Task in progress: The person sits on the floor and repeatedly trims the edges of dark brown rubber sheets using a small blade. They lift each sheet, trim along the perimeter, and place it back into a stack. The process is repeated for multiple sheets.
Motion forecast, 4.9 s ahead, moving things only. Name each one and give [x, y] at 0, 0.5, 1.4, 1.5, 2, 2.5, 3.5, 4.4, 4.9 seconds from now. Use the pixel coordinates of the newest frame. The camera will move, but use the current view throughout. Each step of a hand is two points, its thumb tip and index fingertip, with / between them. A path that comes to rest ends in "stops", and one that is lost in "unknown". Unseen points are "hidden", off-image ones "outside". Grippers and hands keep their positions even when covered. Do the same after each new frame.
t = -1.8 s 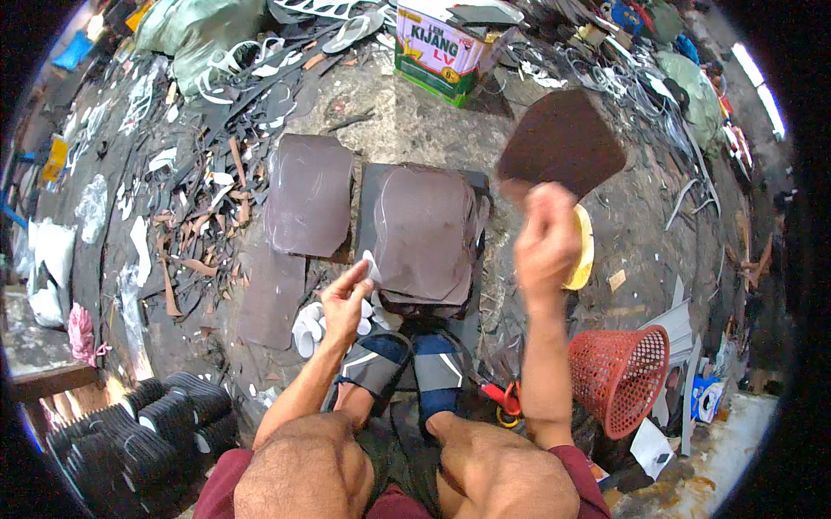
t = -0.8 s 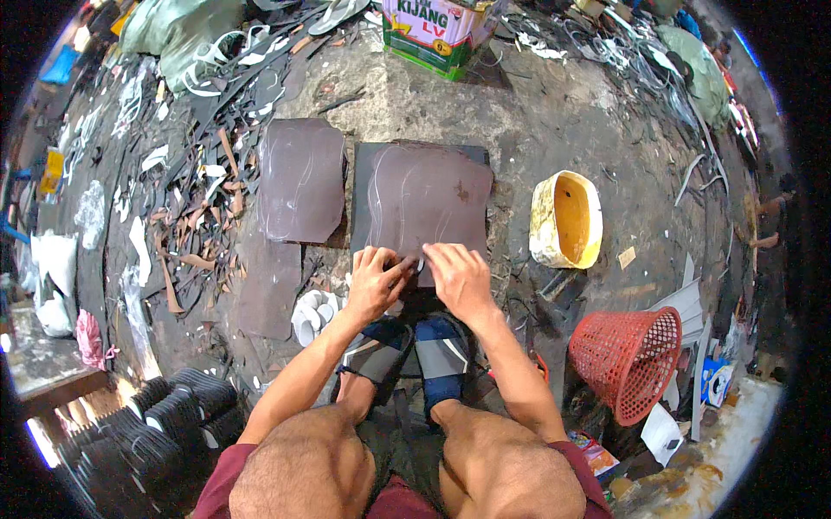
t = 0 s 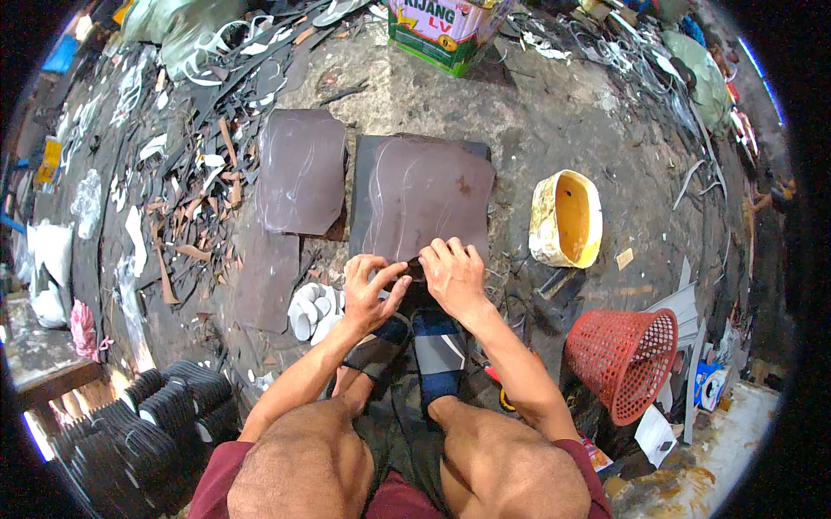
dark brown rubber sheet: [430, 201] [301, 171] [301, 171] [301, 171] [301, 171] [301, 171] [301, 171] hidden hidden
dark brown rubber sheet: hidden [445, 225] [439, 202] [478, 193] [429, 201] [429, 195] [437, 211] [301, 170] [301, 170]
small white teardrop piece: hidden hidden [399, 247] [410, 226] [412, 236] [413, 245] hidden hidden hidden
left hand: [409, 286]/[402, 267] [322, 268]/[317, 258] [399, 254]/[385, 231] [412, 249]/[402, 233] [405, 275]/[405, 263] [404, 267]/[412, 244] [425, 289]/[421, 261] [361, 289]/[350, 275] [334, 265]/[323, 255]
right hand: [426, 267]/[426, 251] [485, 201]/[485, 192] [460, 266]/[460, 242] [522, 211]/[520, 197] [428, 269]/[425, 245] [437, 251]/[433, 237] [481, 230]/[507, 213] [452, 203]/[451, 205] [408, 265]/[402, 238]

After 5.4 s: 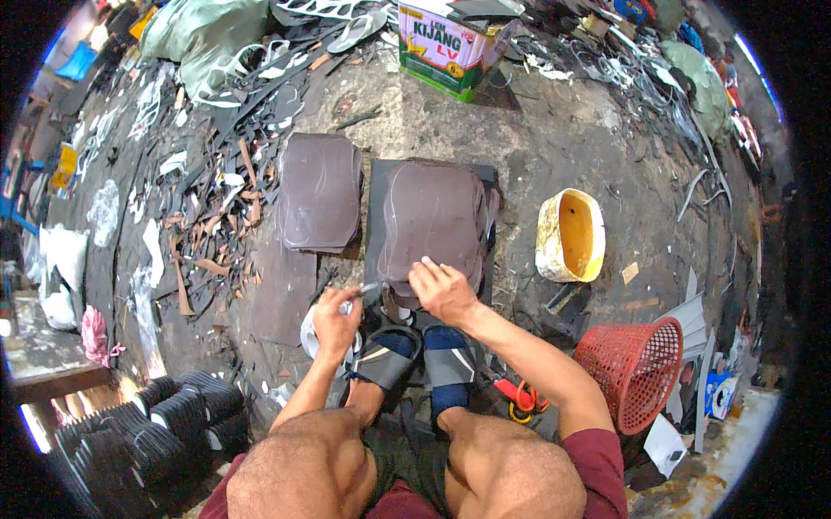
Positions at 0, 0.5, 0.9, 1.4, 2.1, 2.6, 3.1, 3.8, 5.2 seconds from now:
dark brown rubber sheet: [435, 226] [535, 124] [440, 229] [442, 229] [439, 216] [439, 216] [440, 227] [317, 192] [317, 192]
dark brown rubber sheet: hidden [432, 231] hidden hidden hidden hidden hidden [461, 235] [438, 218]
small white teardrop piece: [367, 289] [356, 296] [375, 305] [355, 271] [397, 268] [427, 266] hidden hidden hidden
left hand: [354, 300]/[354, 291] [361, 307]/[353, 284] [369, 319]/[362, 279] [355, 285]/[349, 274] [414, 284]/[418, 270] [429, 297]/[427, 277] [425, 299]/[425, 275] [364, 336]/[367, 328] [418, 286]/[417, 269]
right hand: [418, 286]/[417, 271] [587, 132]/[582, 122] [421, 312]/[404, 286] [414, 307]/[413, 287] [439, 273]/[437, 257] [440, 262]/[443, 256] [451, 201]/[464, 166] [454, 316]/[466, 309] [432, 274]/[434, 261]

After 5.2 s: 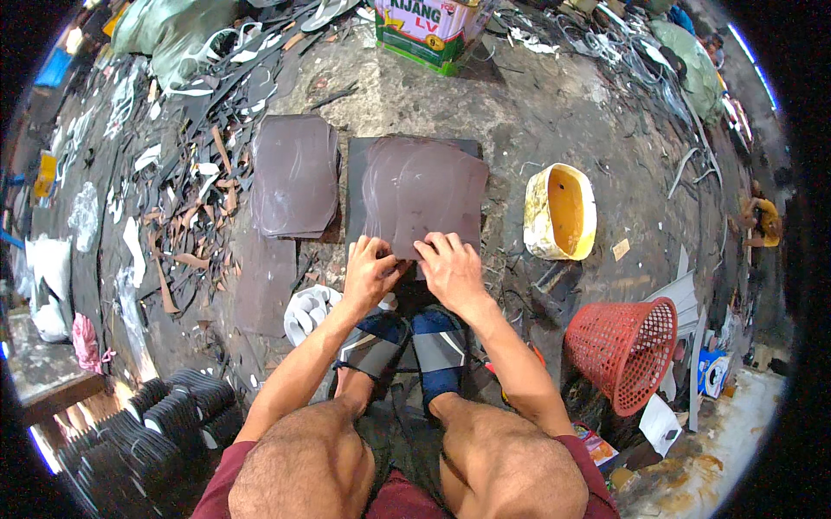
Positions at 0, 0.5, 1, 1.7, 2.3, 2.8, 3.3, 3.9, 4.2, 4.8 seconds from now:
dark brown rubber sheet: [426, 197] [427, 198] [410, 198] [297, 179] stops
dark brown rubber sheet: hidden hidden hidden [506, 127] [428, 214] [470, 167] [447, 183] [448, 188] [445, 190] [430, 197]
small white teardrop piece: hidden hidden hidden hidden [351, 289] [411, 237] [414, 233] [415, 240] [414, 244] hidden
left hand: [407, 268]/[405, 250] [411, 283]/[407, 264] [369, 226]/[350, 187] [391, 296]/[373, 283] [347, 301]/[341, 289] [411, 251]/[404, 239] [417, 255]/[410, 242] [408, 265]/[413, 243] [408, 267]/[411, 249] [416, 284]/[411, 259]
right hand: [421, 255]/[422, 242] [423, 267]/[425, 253] [465, 217]/[469, 197] [567, 137]/[562, 139] [424, 293]/[428, 280] [487, 218]/[487, 185] [453, 216]/[455, 209] [442, 246]/[441, 232] [431, 251]/[429, 235] [425, 262]/[427, 250]

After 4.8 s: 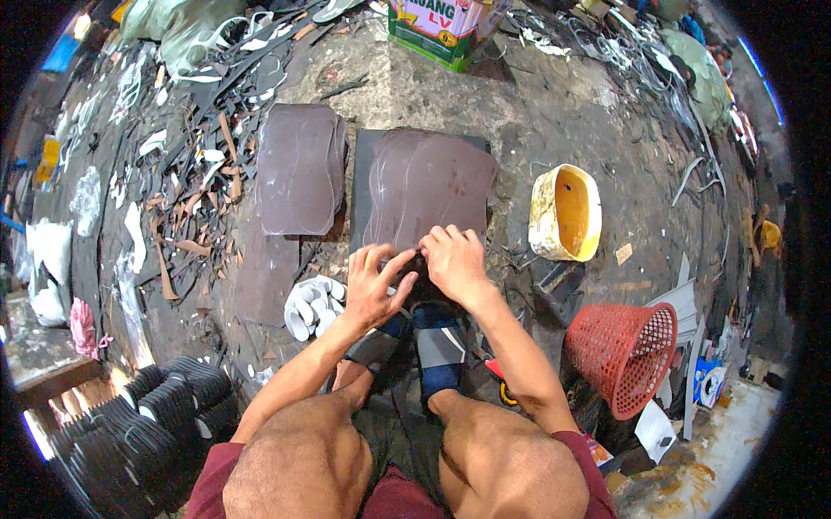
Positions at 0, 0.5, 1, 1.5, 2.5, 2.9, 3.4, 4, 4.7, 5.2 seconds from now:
dark brown rubber sheet: [431, 191] [297, 170] [297, 170] [297, 170] [297, 170] [297, 170] hidden hidden hidden hidden
dark brown rubber sheet: hidden [444, 205] [442, 217] [463, 155] [426, 192] [430, 199] [285, 168] [299, 169] stops
dark brown rubber sheet: hidden hidden hidden hidden hidden hidden [407, 193] [431, 215] [423, 212] [423, 212]
small white teardrop piece: hidden hidden [332, 265] [413, 231] hidden hidden hidden hidden hidden hidden
small white teardrop piece: hidden hidden hidden hidden hidden hidden [372, 294] hidden hidden [370, 272]
left hand: [414, 279]/[410, 253] [373, 286]/[357, 274] [327, 275]/[318, 261] [408, 247]/[409, 235] [410, 273]/[408, 258] [412, 264]/[409, 236] [254, 186]/[238, 168] [384, 299]/[381, 283] [391, 305]/[383, 301] [359, 279]/[365, 270]
right hand: [424, 257]/[426, 245] [489, 174]/[490, 152] [432, 312]/[428, 303] [461, 223]/[460, 207] [425, 261]/[427, 252] [471, 217]/[489, 201] [406, 259]/[405, 228] [447, 204]/[449, 206] [406, 292]/[409, 263] [399, 291]/[402, 267]

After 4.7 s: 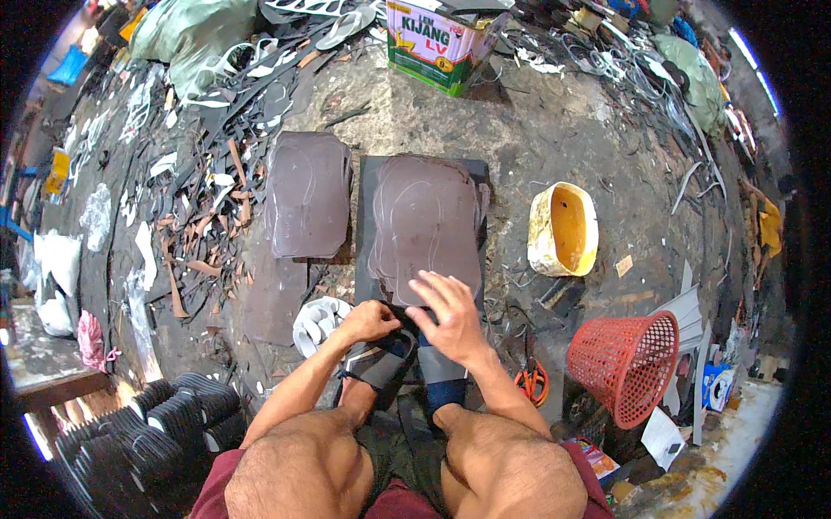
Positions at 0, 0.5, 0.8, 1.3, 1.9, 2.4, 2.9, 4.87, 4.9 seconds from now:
dark brown rubber sheet: [428, 234] [428, 234] [459, 213] [433, 212] [433, 214] [434, 207] [433, 216] [311, 196] [311, 196]
dark brown rubber sheet: hidden hidden [417, 226] hidden hidden hidden hidden [435, 227] [433, 214]
small white teardrop piece: hidden [377, 292] [412, 262] [415, 264] [419, 265] [421, 256] hidden hidden hidden
left hand: [398, 325]/[390, 321] [368, 299]/[373, 291] [408, 279]/[410, 268] [406, 287]/[410, 274] [420, 293]/[418, 278] [419, 280]/[417, 269] [420, 298]/[418, 282] [391, 284]/[391, 276] [401, 277]/[400, 269]
right hand: [412, 311]/[414, 284] [405, 311]/[408, 288] [483, 239]/[481, 231] [433, 271]/[433, 258] [434, 260]/[435, 255] [453, 234]/[453, 228] [431, 271]/[434, 267] [473, 291]/[463, 269] [480, 276]/[477, 257]

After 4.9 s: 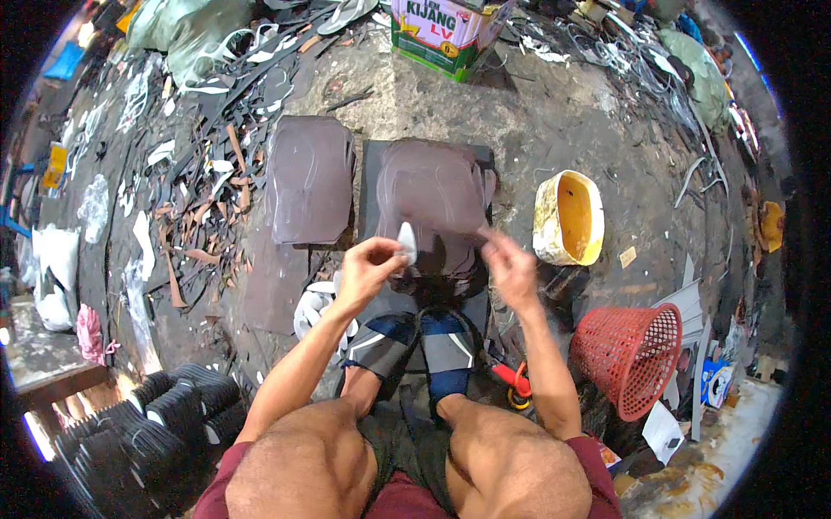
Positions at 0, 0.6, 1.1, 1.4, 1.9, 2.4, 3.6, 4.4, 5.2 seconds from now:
dark brown rubber sheet: [435, 195] [432, 184] [432, 189] [430, 190] [381, 178] [311, 175] stops
small white teardrop piece: hidden hidden hidden hidden hidden hidden [368, 253] [427, 249] hidden
left hand: [402, 259]/[401, 251] [407, 259]/[413, 243] [421, 268]/[418, 254] [422, 269]/[419, 249] [353, 218]/[347, 192] [333, 254]/[324, 243] [363, 264]/[358, 254] [414, 265]/[419, 247] [420, 272]/[416, 254]
right hand: [483, 258]/[480, 239] [442, 233]/[439, 221] [432, 239]/[432, 231] [429, 257]/[427, 239] [439, 220]/[448, 180] [411, 270]/[411, 245] [424, 286]/[425, 276] [438, 250]/[435, 232] [431, 257]/[431, 245]

